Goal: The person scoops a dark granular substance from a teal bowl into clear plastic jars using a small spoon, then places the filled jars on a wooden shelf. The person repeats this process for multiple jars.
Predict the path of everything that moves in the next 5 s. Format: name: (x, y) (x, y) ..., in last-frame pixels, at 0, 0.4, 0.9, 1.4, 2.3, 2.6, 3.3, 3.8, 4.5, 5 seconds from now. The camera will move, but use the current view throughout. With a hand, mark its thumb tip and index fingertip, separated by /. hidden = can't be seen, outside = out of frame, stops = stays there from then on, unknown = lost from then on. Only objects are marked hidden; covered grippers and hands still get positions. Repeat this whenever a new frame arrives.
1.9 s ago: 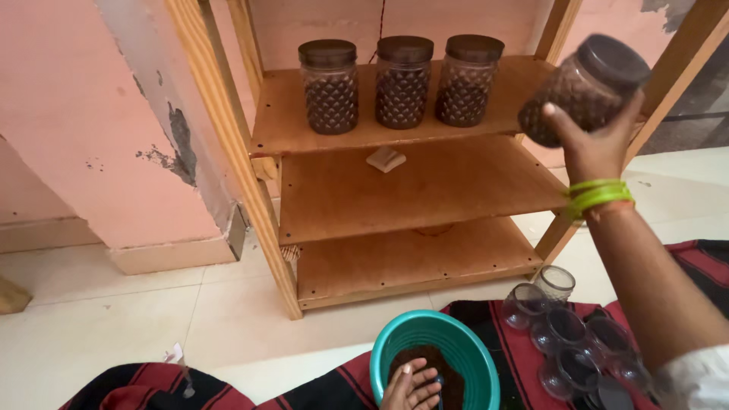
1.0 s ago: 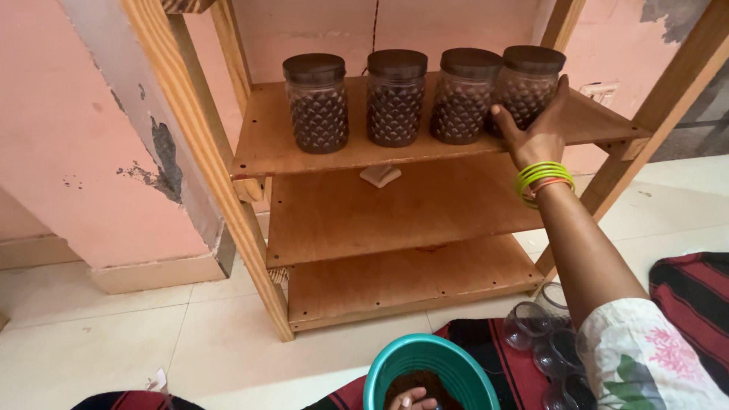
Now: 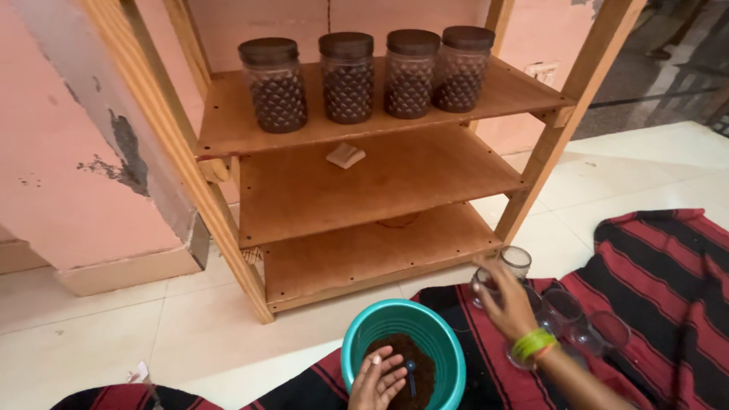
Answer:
clear textured plastic jar: (484, 287) (484, 287) (486, 288) (476, 278) (336, 346) stops
left hand: (375, 359)/(387, 350) (374, 361)/(386, 352) (375, 359)/(386, 351) (372, 362)/(384, 351) (297, 354)/(329, 339) stops
right hand: (476, 287)/(476, 259) (478, 327)/(485, 302) (469, 310)/(473, 284) (473, 315)/(477, 296) (421, 368)/(412, 364) (414, 387)/(414, 382) (411, 341)/(396, 328) (411, 368)/(392, 366) (415, 368)/(409, 363) (413, 372)/(405, 370)

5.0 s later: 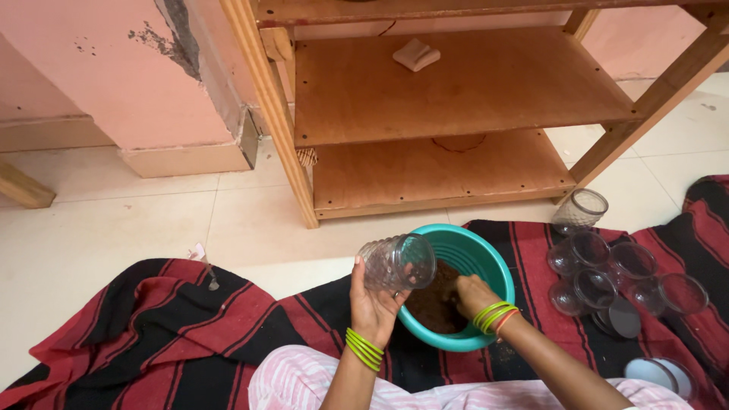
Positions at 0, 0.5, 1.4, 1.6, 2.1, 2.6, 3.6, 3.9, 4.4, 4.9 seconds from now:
clear textured plastic jar: (396, 263) (398, 264) (387, 258) (392, 260) (426, 261) (421, 264) (403, 264) stops
small blue spoon: hidden (442, 298) (461, 280) (478, 267) (465, 252) (445, 257) hidden hidden hidden (443, 308)
left hand: (357, 259)/(386, 251) (357, 259)/(387, 253) (358, 258)/(363, 241) (364, 259)/(367, 241) (383, 267)/(417, 255) (378, 268)/(416, 257) (360, 265)/(398, 255) stops
right hand: (461, 299)/(452, 296) (443, 297)/(435, 300) (471, 278)/(462, 276) (490, 265)/(481, 262) (475, 247)/(464, 244) (483, 285)/(461, 264) (474, 291)/(472, 293) (470, 301)/(464, 297) (466, 308)/(462, 301) (448, 304)/(438, 307)

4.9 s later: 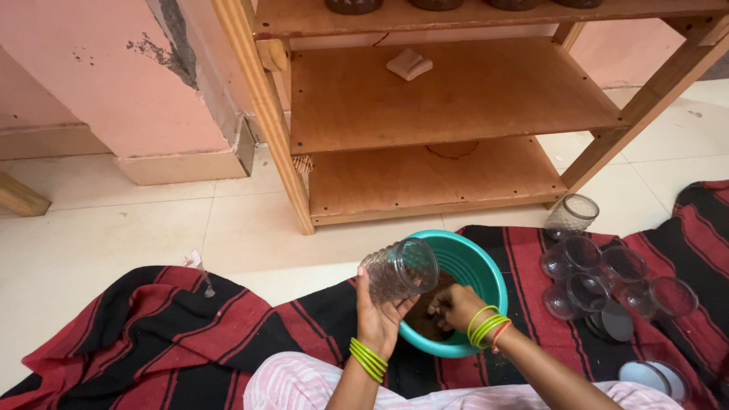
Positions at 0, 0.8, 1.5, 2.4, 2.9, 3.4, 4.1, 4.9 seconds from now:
clear textured plastic jar: (399, 271) (387, 267) (415, 271) (396, 272) (385, 267) (384, 267) (400, 268) (408, 273)
small blue spoon: (437, 312) (462, 280) (439, 259) (438, 289) (437, 301) (436, 312) (474, 253) (441, 249)
left hand: (357, 270)/(393, 262) (351, 270)/(375, 258) (370, 273)/(415, 264) (355, 274)/(399, 267) (345, 272)/(386, 263) (345, 272)/(385, 263) (360, 272)/(390, 259) (368, 274)/(422, 271)
right hand: (442, 308)/(433, 312) (475, 269)/(466, 269) (468, 281)/(459, 266) (455, 284)/(444, 277) (425, 305)/(413, 302) (446, 309)/(432, 305) (496, 244)/(482, 241) (475, 267)/(472, 253)

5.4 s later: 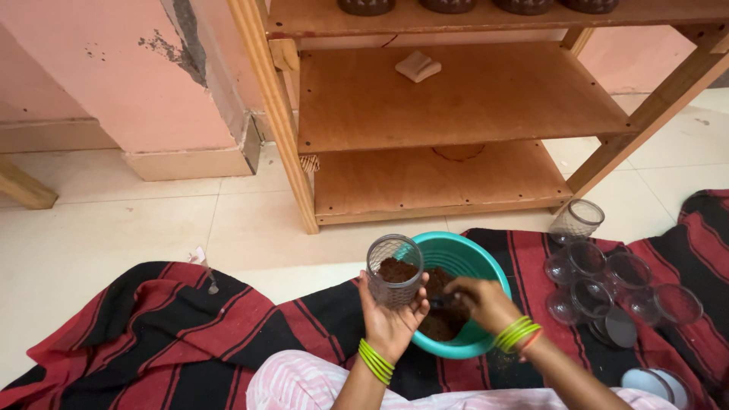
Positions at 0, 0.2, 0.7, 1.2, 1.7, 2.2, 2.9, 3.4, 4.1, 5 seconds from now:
clear textured plastic jar: (394, 270) (397, 269) (396, 268) (389, 263) (417, 270) (413, 272) (391, 267) (390, 264) (396, 265) (417, 272)
small blue spoon: (442, 301) (441, 305) (438, 316) (453, 297) (475, 241) (429, 257) (449, 270) (452, 281) (455, 294) (446, 248)
left hand: (359, 274)/(410, 268) (359, 274)/(410, 268) (359, 274)/(408, 268) (349, 271)/(380, 257) (375, 272)/(407, 263) (374, 272)/(421, 265) (364, 272)/(416, 265) (351, 270)/(399, 267) (353, 270)/(391, 259) (373, 273)/(423, 270)
right hand: (458, 295)/(447, 288) (453, 310)/(436, 295) (447, 310)/(435, 313) (459, 286)/(450, 288) (499, 233)/(484, 231) (468, 286)/(442, 264) (467, 267)/(456, 257) (442, 314)/(420, 304) (460, 288)/(450, 288) (482, 255)/(468, 248)

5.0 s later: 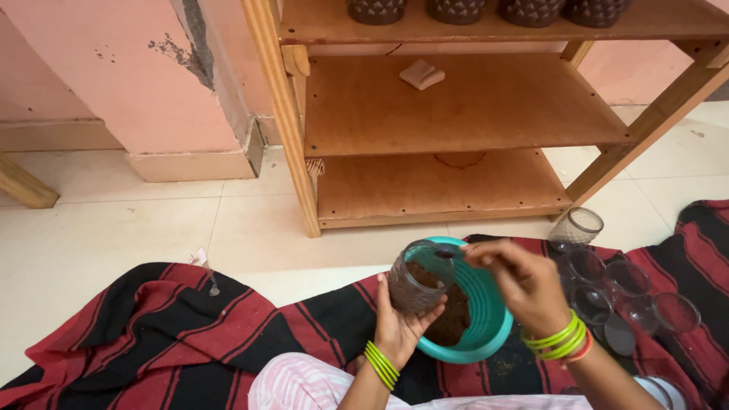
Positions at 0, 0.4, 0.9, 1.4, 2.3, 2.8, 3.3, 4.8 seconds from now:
clear textured plastic jar: (420, 277) (409, 273) (405, 272) (414, 274) (406, 271) (407, 272) (423, 276) (468, 286)
small blue spoon: (451, 253) (451, 287) (452, 313) (486, 248) (452, 311) (456, 305) (469, 237) (460, 306)
left hand: (377, 277)/(426, 275) (368, 275)/(417, 272) (364, 275)/(410, 269) (372, 275)/(408, 267) (364, 277)/(410, 271) (366, 276)/(408, 268) (380, 276)/(415, 268) (427, 294)/(463, 296)
right hand: (487, 261)/(474, 253) (469, 311)/(454, 304) (455, 304)/(446, 308) (509, 243)/(495, 237) (454, 308)/(444, 303) (463, 295)/(452, 296) (503, 256)/(486, 240) (459, 303)/(480, 266)

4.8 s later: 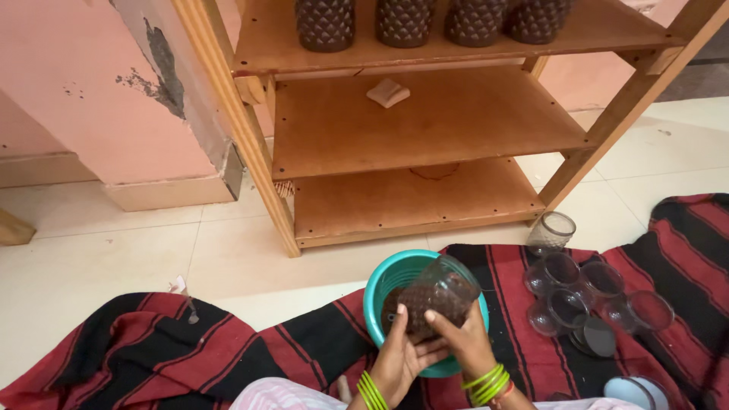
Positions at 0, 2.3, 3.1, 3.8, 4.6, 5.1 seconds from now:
clear textured plastic jar: (437, 298) (455, 318) (457, 312) (428, 313) (405, 300) (419, 303)
right hand: (428, 316)/(449, 278) (441, 342)/(474, 293) (438, 338)/(473, 289) (499, 314)/(517, 277) (589, 346)/(614, 304) (586, 341)/(620, 305)

